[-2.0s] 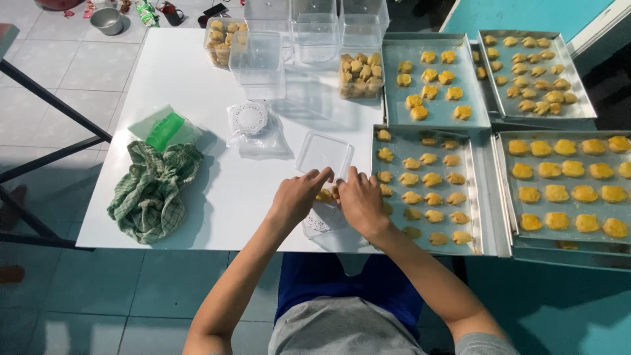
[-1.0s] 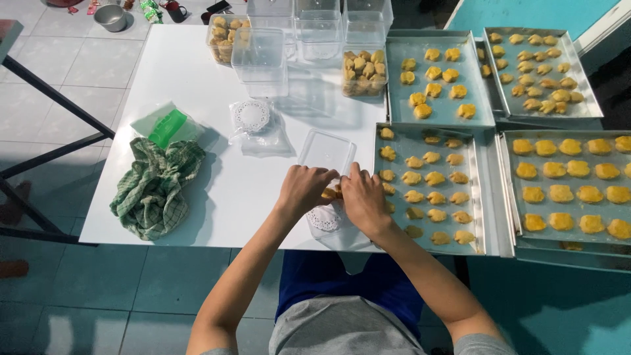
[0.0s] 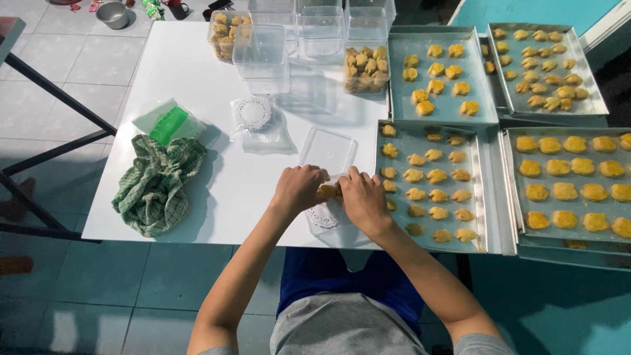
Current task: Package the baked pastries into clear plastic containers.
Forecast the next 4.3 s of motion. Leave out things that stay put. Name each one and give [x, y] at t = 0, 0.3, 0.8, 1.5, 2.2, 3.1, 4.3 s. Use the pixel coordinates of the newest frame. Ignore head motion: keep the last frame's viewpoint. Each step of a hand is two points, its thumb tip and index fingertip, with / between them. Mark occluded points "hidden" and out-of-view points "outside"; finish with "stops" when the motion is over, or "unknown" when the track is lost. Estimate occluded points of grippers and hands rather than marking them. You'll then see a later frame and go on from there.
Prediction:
left hand: [320, 197]/[324, 181] [324, 193]/[326, 179] [319, 198]/[325, 181] [322, 197]/[326, 180] [326, 191]/[328, 168] [325, 230]/[297, 169] [327, 232]/[302, 172]
right hand: [348, 192]/[346, 189] [349, 190]/[346, 188] [347, 197]/[347, 186] [347, 199]/[345, 186] [350, 197]/[349, 185] [380, 222]/[380, 198] [389, 159]/[394, 147]

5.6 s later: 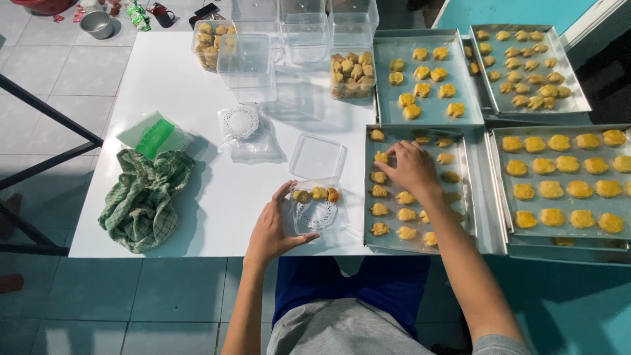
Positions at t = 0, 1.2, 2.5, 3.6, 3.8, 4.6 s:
plump yellow pastry: [381, 158] [330, 211] [332, 215] [331, 216] stops
right hand: [378, 164]/[389, 156] [328, 219]/[329, 201] [336, 220]/[329, 207] [333, 223]/[336, 209] [332, 222]/[334, 211] [326, 215]/[328, 216]

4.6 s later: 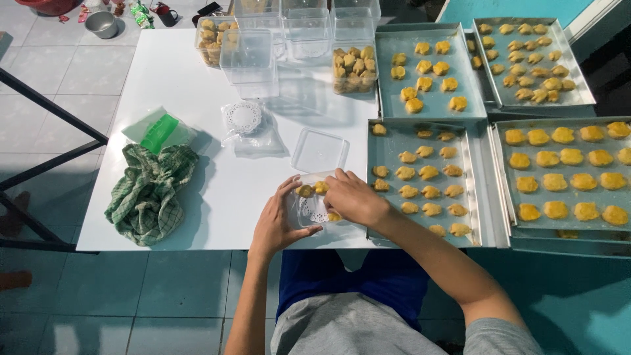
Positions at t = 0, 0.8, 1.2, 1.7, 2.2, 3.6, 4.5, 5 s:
small golden pastry: [380, 129] [380, 129] [382, 129] [382, 138] [383, 149] hidden [334, 204] [335, 205]
right hand: [330, 211]/[332, 211] [357, 170]/[357, 161] [392, 145]/[389, 136] [382, 147]/[380, 133] [383, 161]/[377, 141] [339, 203]/[336, 195] [333, 204]/[339, 192] [333, 207]/[339, 193]

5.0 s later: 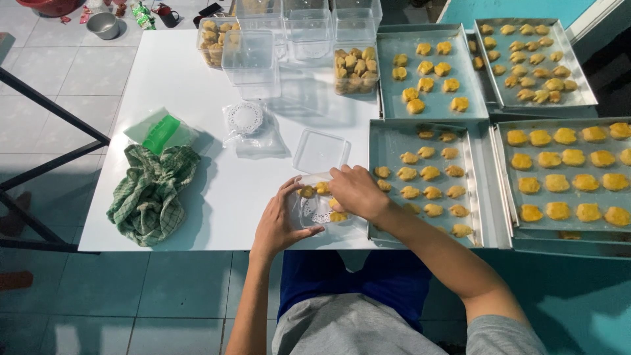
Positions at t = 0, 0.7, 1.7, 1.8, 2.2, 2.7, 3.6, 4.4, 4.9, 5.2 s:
plump yellow pastry: [338, 217] [338, 217] [338, 217] [338, 217] [338, 217] [339, 217] [388, 143] [390, 152] stops
small golden pastry: [336, 204] [329, 205] [321, 197] [322, 197] [300, 185] [315, 191] [314, 191] [327, 186] [341, 211] [342, 214]
left hand: [323, 231]/[302, 184] [323, 232]/[302, 184] [319, 199]/[313, 185] [321, 198]/[315, 185] [296, 188]/[286, 171] [313, 193]/[299, 179] [310, 192]/[296, 179] [326, 188]/[305, 173] [323, 199]/[309, 176] [322, 197]/[308, 175]
right hand: [334, 206]/[340, 192] [326, 205]/[339, 194] [324, 208]/[329, 186] [323, 209]/[329, 186] [338, 215]/[335, 211] [341, 219]/[335, 214] [388, 151]/[389, 140] [333, 192]/[328, 180] [341, 209]/[340, 207] [338, 207]/[340, 209]

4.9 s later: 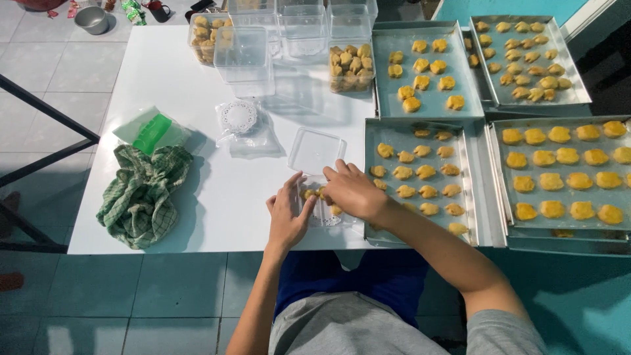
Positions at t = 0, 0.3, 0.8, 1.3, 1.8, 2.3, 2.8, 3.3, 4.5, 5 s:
right hand: [336, 207]/[335, 204] [334, 204]/[336, 206] [341, 214]/[339, 206] [343, 213]/[341, 195] [344, 209]/[341, 197] [340, 206]/[341, 193] [346, 206]/[342, 188] [345, 206]/[346, 189] [343, 207]/[340, 195] [340, 208]/[343, 183]

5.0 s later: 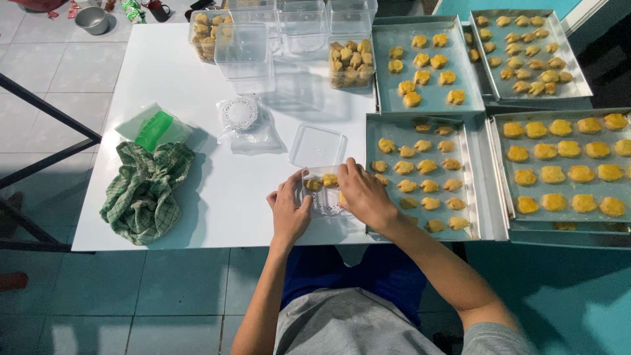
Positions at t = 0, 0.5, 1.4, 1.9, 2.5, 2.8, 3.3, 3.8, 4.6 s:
small browned pastry: [422, 127] [422, 127] [422, 127] [422, 127] [422, 127] [422, 127] [422, 127] [420, 129] [340, 203]
right hand: [342, 204]/[344, 179] [346, 205]/[347, 180] [349, 184]/[348, 175] [390, 151]/[392, 138] [394, 151]/[384, 145] [393, 157]/[393, 143] [394, 149]/[386, 132] [418, 139]/[425, 124] [339, 208]/[332, 203]

